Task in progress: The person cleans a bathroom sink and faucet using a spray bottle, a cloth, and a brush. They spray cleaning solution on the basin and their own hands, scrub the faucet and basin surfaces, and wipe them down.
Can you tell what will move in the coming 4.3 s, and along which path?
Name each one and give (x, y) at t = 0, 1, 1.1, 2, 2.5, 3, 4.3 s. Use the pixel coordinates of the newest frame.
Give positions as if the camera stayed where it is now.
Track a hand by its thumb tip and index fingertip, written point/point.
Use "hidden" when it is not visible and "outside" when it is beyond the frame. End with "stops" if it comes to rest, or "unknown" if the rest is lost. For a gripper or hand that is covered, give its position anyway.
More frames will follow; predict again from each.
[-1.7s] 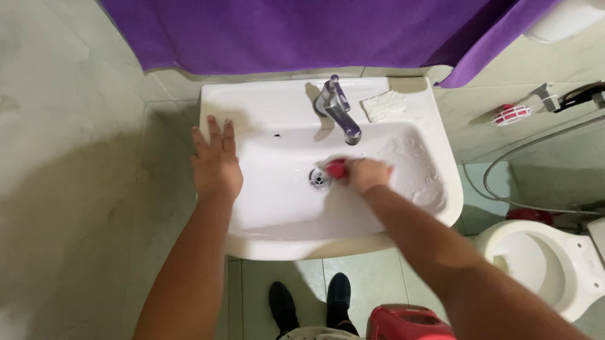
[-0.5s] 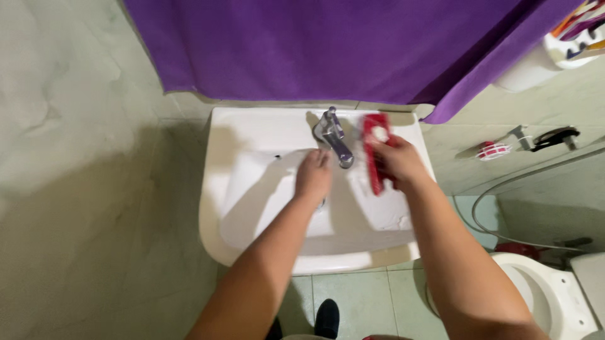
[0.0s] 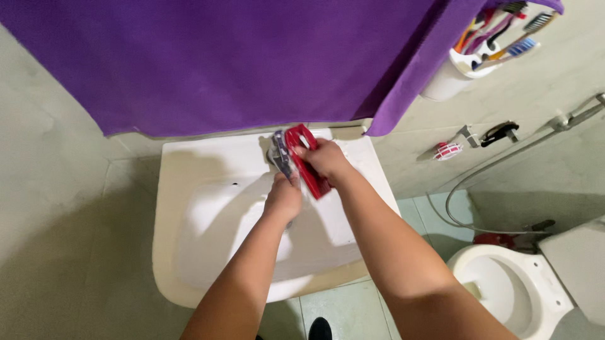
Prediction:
red scrub brush with white bristles: (307, 161) (329, 184) (325, 178) (300, 149) (308, 153) (318, 211) (275, 223)
left hand: (295, 174)/(286, 179) (272, 140)/(271, 132) (271, 140)/(275, 133) (266, 145)/(265, 141) (263, 145)/(264, 143) (288, 139)/(292, 139) (247, 137)/(256, 139)
right hand: (296, 149)/(303, 150) (318, 172)/(324, 175) (317, 165)/(322, 169) (290, 144)/(300, 146) (290, 149)/(301, 151) (305, 217)/(313, 207) (244, 146)/(246, 135)

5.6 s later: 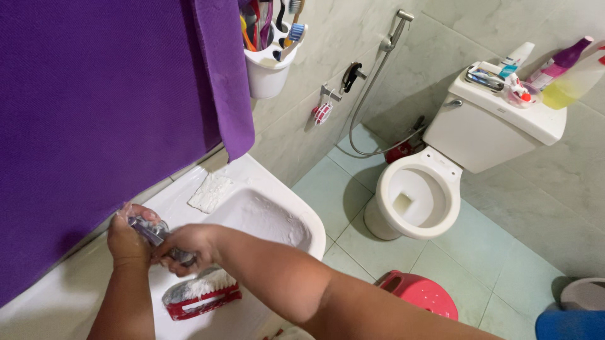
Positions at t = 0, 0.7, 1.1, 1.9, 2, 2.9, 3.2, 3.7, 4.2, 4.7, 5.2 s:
left hand: (126, 204)/(142, 212) (118, 216)/(142, 208) (167, 225)/(157, 216) (199, 207)/(186, 211) (196, 207)/(185, 209) (200, 212)/(211, 209) (211, 209)/(216, 207) (201, 212)/(213, 208) (232, 209)/(233, 210) (203, 209)/(209, 202) (282, 202)/(257, 175)
right hand: (152, 255)/(157, 262) (156, 246)/(163, 255) (179, 242)/(180, 238) (194, 233)/(197, 245) (195, 233)/(204, 245) (253, 201)/(240, 173) (245, 211)/(215, 203) (240, 213)/(202, 222) (236, 210)/(215, 205) (236, 216)/(217, 205) (266, 194)/(262, 155)

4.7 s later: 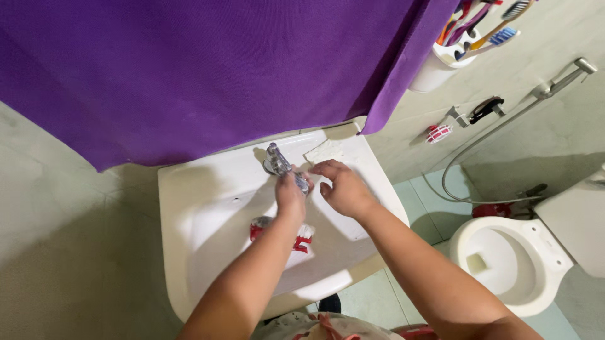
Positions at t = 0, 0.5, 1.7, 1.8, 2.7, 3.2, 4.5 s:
left hand: (289, 170)/(294, 167) (365, 196)/(355, 162) outside outside outside outside outside
right hand: (323, 187)/(312, 170) (357, 181)/(372, 146) outside outside outside outside outside

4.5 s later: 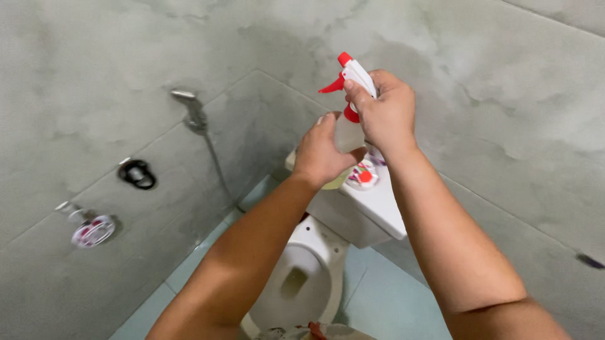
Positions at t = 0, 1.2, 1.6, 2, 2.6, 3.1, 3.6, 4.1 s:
clear spray bottle of yellow cleaner: (344, 142) (362, 176) (360, 153) (344, 146) (209, 177) outside outside outside
purple bottle with pink label: (375, 154) (375, 154) (330, 116) (312, 112) (81, 165) hidden hidden hidden
left hand: (365, 153)/(343, 113) (329, 164)/(320, 130) (346, 135)/(323, 113) (332, 133)/(309, 109) (199, 137)/(150, 103) outside unknown
right hand: (348, 82)/(352, 87) (368, 134)/(374, 119) (358, 123)/(366, 107) (344, 119)/(354, 101) (194, 126)/(199, 105) outside unknown

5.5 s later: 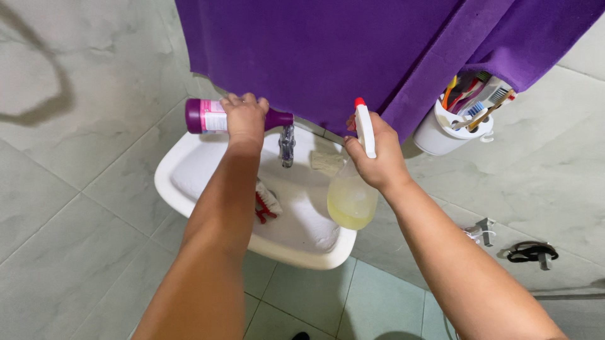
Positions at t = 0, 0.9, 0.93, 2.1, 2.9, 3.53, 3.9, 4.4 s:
clear spray bottle of yellow cleaner: (354, 187) (394, 202) (401, 204) outside outside outside outside outside
purple bottle with pink label: (236, 116) (320, 130) (329, 131) outside outside outside outside outside
left hand: (251, 122)/(256, 101) (328, 146)/(318, 102) (337, 149)/(327, 104) outside outside outside outside outside
right hand: (348, 139)/(351, 123) (399, 150)/(411, 130) (407, 153)/(419, 134) outside outside outside outside outside

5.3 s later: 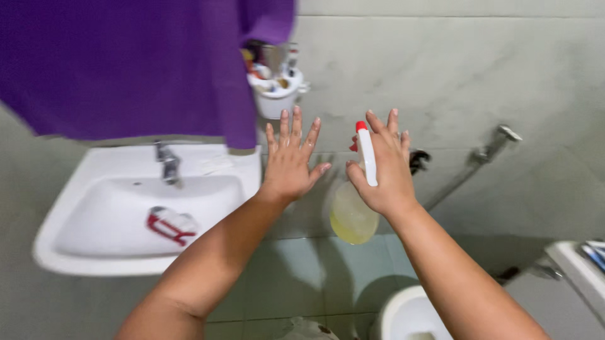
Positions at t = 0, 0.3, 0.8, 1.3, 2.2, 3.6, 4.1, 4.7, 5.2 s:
clear spray bottle of yellow cleaner: (354, 205) (281, 214) (241, 194) (238, 173) (236, 188) (238, 184) (239, 185) (240, 186) (243, 191)
left hand: (328, 166)/(317, 118) (249, 171)/(227, 127) (196, 150)/(150, 106) (169, 154)/(128, 115) (172, 162)/(167, 136) (173, 168)/(167, 143) (176, 168)/(169, 140) (180, 172)/(170, 140) (182, 174)/(171, 137)
right hand: (350, 167)/(356, 145) (268, 177)/(264, 149) (207, 163)/(203, 143) (192, 138)/(188, 129) (194, 155)/(196, 151) (188, 160)/(186, 155) (187, 162)/(187, 160) (192, 157)/(192, 154) (194, 164)/(197, 160)

